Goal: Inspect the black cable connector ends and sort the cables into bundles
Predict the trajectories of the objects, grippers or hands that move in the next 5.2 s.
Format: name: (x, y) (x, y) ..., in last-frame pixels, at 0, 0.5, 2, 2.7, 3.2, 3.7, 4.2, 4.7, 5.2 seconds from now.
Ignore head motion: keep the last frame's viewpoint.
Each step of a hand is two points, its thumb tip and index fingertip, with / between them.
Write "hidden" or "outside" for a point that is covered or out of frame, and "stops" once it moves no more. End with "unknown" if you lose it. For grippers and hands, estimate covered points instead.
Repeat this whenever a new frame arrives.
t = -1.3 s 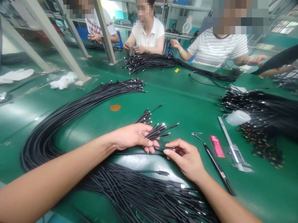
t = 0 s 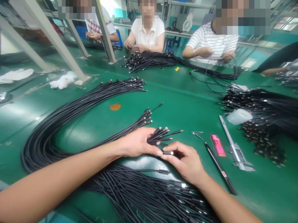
bunch of black cables: (156, 136) (153, 128) hidden (151, 130) (153, 129) (153, 139) (150, 134) (153, 131) (154, 132)
single black cable: (164, 153) (161, 147) hidden (158, 143) (160, 142) (152, 153) (159, 146) (160, 143) (161, 146)
left hand: (163, 156)/(160, 145) (157, 142)/(153, 138) unknown
right hand: (162, 156)/(164, 152) (165, 150)/(166, 147) (147, 145)/(150, 145) (168, 141)/(164, 137) (169, 141)/(165, 138) (153, 153)/(154, 159) (171, 141)/(166, 139) (172, 138)/(167, 140) (171, 137)/(167, 145)

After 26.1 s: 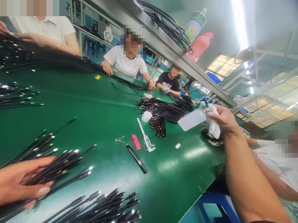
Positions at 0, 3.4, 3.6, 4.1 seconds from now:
bunch of black cables: hidden (46, 159) (25, 172) (25, 172)
translucent plastic dispenser bottle: (192, 120) (169, 140) (168, 145) (174, 167)
white work glove: (213, 124) (184, 174) stops
right hand: (206, 114)/(203, 109) (168, 139)/(175, 132) (168, 145)/(171, 136) (174, 165)/(177, 161)

